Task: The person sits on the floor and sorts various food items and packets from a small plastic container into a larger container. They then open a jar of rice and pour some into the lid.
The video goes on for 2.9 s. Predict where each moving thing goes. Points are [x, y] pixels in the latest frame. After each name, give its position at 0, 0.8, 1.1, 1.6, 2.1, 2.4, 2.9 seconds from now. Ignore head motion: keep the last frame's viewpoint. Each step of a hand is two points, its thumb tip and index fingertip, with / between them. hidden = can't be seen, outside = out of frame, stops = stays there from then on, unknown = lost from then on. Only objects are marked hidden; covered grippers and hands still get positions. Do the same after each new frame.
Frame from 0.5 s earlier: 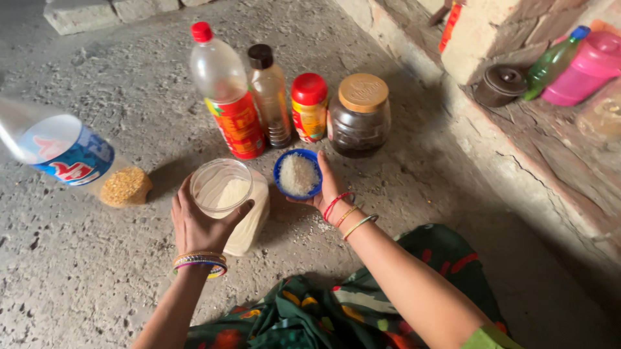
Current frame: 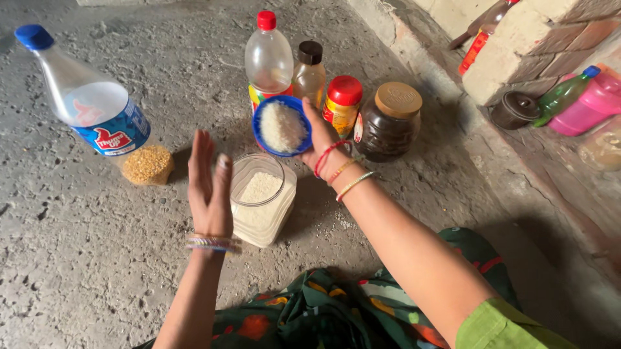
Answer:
blue lid filled with rice: [282, 126] [247, 141] stops
left hand: [226, 161]/[197, 133] [197, 142]/[214, 126] [197, 141]/[210, 126] stops
right hand: [307, 100]/[292, 106] [268, 111]/[265, 121] [267, 107]/[262, 120] [274, 108]/[266, 112] [273, 109]/[266, 118] [274, 113]/[267, 122] [269, 113]/[264, 120]

